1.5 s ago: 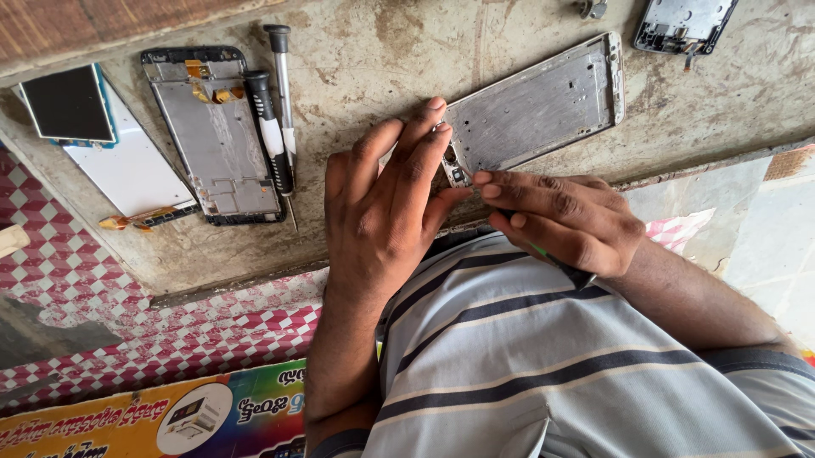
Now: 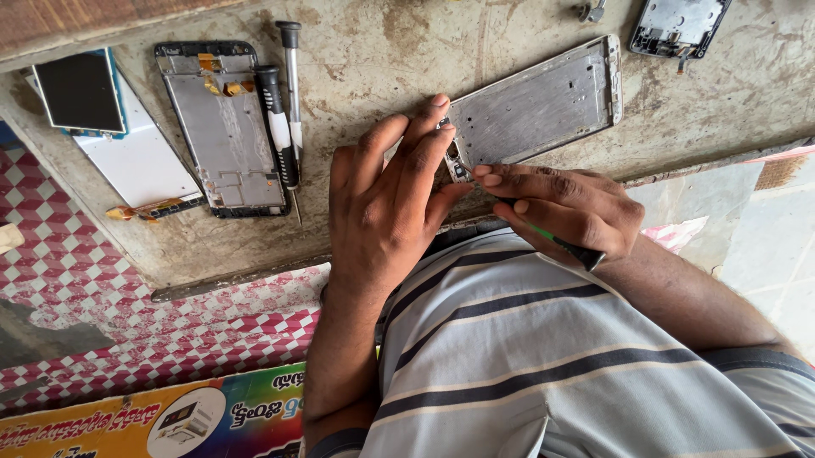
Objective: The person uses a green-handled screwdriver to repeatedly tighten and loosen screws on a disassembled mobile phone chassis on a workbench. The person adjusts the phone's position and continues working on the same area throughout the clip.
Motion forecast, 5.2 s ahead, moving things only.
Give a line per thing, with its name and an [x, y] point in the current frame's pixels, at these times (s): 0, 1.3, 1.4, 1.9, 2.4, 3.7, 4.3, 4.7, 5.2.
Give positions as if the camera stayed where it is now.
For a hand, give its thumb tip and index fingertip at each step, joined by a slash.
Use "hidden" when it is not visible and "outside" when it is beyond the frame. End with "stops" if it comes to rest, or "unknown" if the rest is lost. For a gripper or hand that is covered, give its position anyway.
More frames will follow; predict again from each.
green and black screwdriver: [541, 230] [613, 30] [616, 26] [669, 61] [674, 66] [686, 133] [693, 136] [687, 123] [698, 111]
white-edged gray phone chassis: [530, 111] [568, 118] stops
left hand: [464, 179]/[444, 128] [527, 269]/[513, 266] [500, 221]/[502, 210] [522, 214]/[512, 210] [536, 236]/[532, 234] [487, 197]/[489, 177] [482, 193]/[476, 167] [488, 210]/[486, 191] [456, 177]/[469, 158]
right hand: [491, 203]/[526, 200] [670, 74]/[650, 94] [666, 71]/[649, 90] [711, 96]/[687, 95] [712, 102]/[690, 119] [682, 137]/[679, 133] [687, 143]/[683, 139] [692, 132]/[686, 124] [709, 123]/[693, 116]

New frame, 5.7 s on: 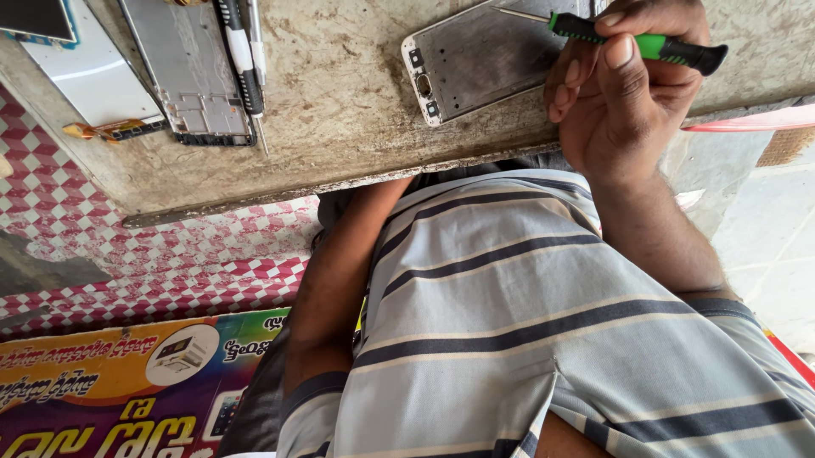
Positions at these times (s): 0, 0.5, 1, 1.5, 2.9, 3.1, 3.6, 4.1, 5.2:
green and black screwdriver: [616, 38] [617, 40] [607, 50] [605, 50] [514, 101] [509, 102] [480, 95] hidden [563, 322]
left hand: [374, 91]/[408, 71] [435, 121]/[435, 100] [448, 136]/[445, 118] [451, 122]/[441, 84] [223, 105]/[226, 83] [195, 124]/[196, 105] [150, 213]/[101, 212] [59, 204]/[79, 220] [75, 190]/[104, 213]
right hand: [628, 53]/[617, 45] [624, 56]/[621, 40] [616, 60]/[610, 52] [616, 62]/[609, 53] [540, 123]/[528, 81] [514, 126]/[512, 86] [471, 122]/[465, 86] [625, 366]/[592, 371] [609, 354]/[593, 349]

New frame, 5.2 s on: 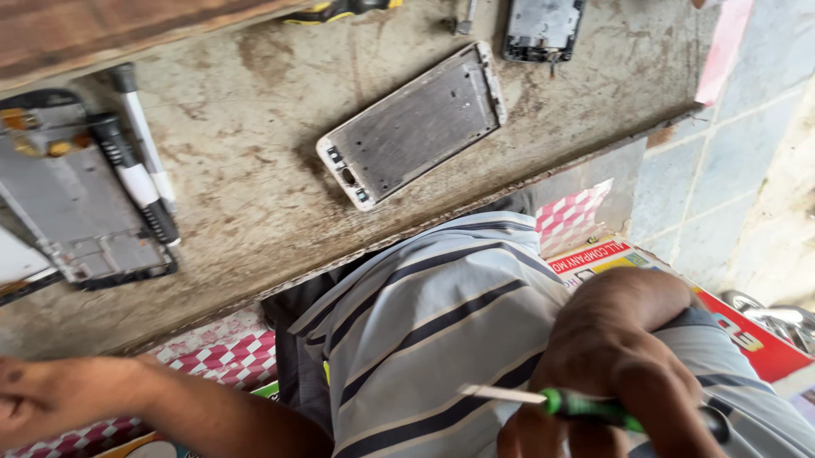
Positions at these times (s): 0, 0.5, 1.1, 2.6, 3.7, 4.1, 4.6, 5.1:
green and black screwdriver: [592, 410] [564, 365] [583, 417] hidden hidden [591, 271] [482, 149] [476, 94]
white-edged gray phone chassis: [414, 125] [414, 125] [414, 125] [414, 125] [414, 125] [444, 148] [434, 96] [402, 111]
left hand: outside/[28, 389] outside/[41, 379] outside/[25, 393] outside [398, 238]/[344, 194] [384, 240]/[342, 193] [354, 194]/[308, 116] [355, 157]/[299, 77]
right hand: [651, 443]/[627, 430] [648, 433]/[621, 430] [635, 454]/[599, 457] [746, 273]/[726, 241] [745, 251]/[721, 237] [563, 268]/[564, 253] [421, 161]/[437, 146] [418, 99]/[426, 85]

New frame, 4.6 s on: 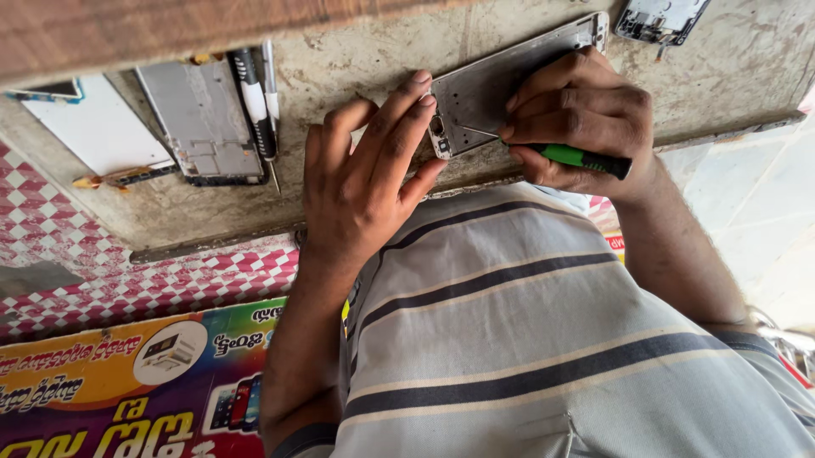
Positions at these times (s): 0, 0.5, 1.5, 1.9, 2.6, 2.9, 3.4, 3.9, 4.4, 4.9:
green and black screwdriver: [550, 151] [557, 107] [550, 111] [507, 116] [513, 109] [512, 108] [509, 108] [509, 110] [514, 123] [521, 138]
white-edged gray phone chassis: [516, 87] [486, 102] [474, 115] [460, 116] [457, 124] [457, 122] [457, 120] [460, 110] [508, 70] [512, 80]
left hand: [433, 160]/[422, 100] [441, 131]/[420, 66] [439, 128]/[420, 66] [440, 131]/[417, 68] [432, 135]/[415, 84] [436, 135]/[419, 78] [432, 138]/[420, 79] [437, 125]/[422, 72] [433, 134]/[419, 75] [436, 149]/[424, 86]
right hand: [499, 150]/[516, 142] [508, 98]/[519, 90] [496, 111]/[511, 88] [459, 110]/[469, 90] [468, 84]/[468, 83] [461, 88]/[467, 86] [457, 91]/[466, 88] [454, 92]/[465, 89] [460, 96]/[468, 94] [464, 115]/[471, 111]

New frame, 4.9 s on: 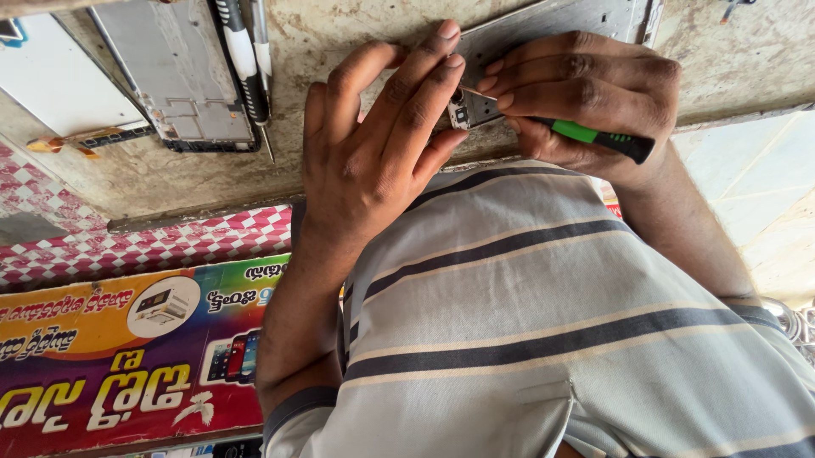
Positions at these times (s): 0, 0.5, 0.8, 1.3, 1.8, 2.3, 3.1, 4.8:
green and black screwdriver: [560, 126] [565, 122] [564, 123] [561, 112] [563, 110] [580, 99] [603, 94] hidden
white-edged gray phone chassis: [545, 48] [546, 47] [546, 45] [544, 39] [544, 38] [476, 116] stops
left hand: [456, 127]/[451, 57] [459, 126]/[451, 61] [457, 123]/[452, 57] [456, 114]/[448, 50] [457, 110]/[449, 47] [446, 191]/[421, 153] [428, 276]/[432, 262] [457, 367]/[451, 358]
right hand: [495, 94]/[506, 92] [496, 96]/[510, 91] [501, 92]/[511, 90] [501, 68]/[513, 76] [503, 71]/[514, 77] [520, 77]/[532, 71] [561, 100]/[566, 79] unknown

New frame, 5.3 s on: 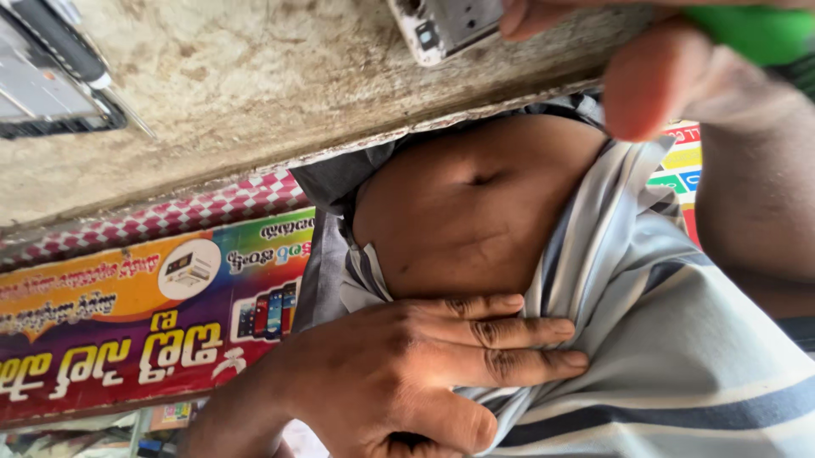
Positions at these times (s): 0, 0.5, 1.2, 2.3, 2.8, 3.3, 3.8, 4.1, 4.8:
green and black screwdriver: [758, 28] [724, 42] [654, 72] hidden [650, 10] [542, 64] [520, 74] [494, 105] [622, 94]
white-edged gray phone chassis: [458, 23] [458, 23] outside outside outside outside outside outside outside
left hand: [463, 457]/[441, 431] [370, 248]/[320, 185] [414, 129]/outside [396, 35]/outside [387, 23]/outside [402, 38]/outside [388, 65]/outside [394, 87]/outside [419, 87]/outside

